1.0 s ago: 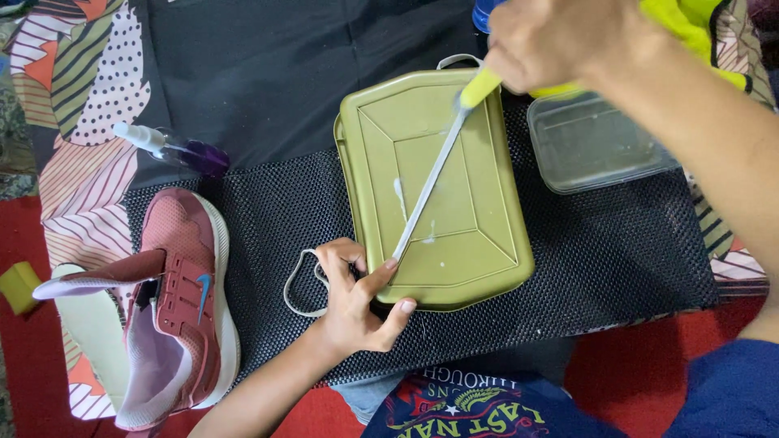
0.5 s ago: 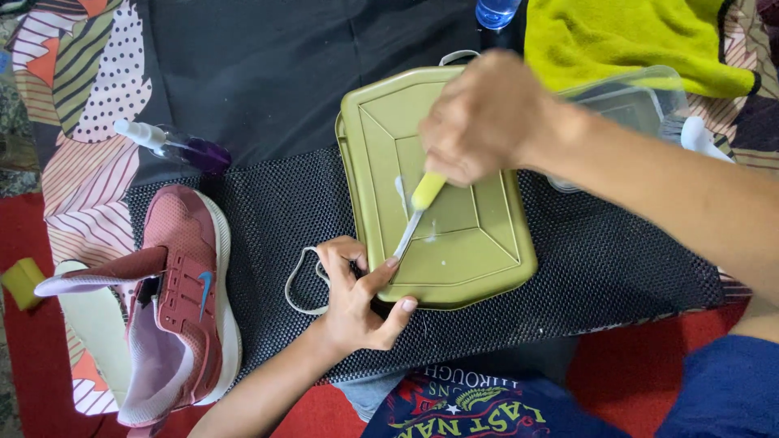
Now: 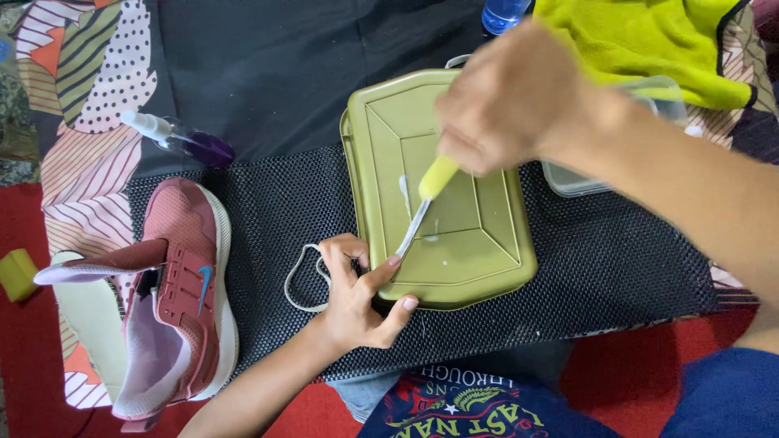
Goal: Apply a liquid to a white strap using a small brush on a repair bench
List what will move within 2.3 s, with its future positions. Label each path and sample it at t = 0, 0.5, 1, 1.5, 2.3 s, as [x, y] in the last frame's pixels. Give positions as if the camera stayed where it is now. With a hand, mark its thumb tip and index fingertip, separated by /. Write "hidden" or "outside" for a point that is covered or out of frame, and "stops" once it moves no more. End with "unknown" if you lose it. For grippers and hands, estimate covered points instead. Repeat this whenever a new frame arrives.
small yellow-handled brush: [439, 175] [492, 78] [496, 75] [458, 156] [496, 74]
right hand: [444, 115]/[480, 127] [513, 21]/[528, 33] [503, 34]/[531, 56] [468, 97]/[504, 122] [480, 50]/[521, 66]

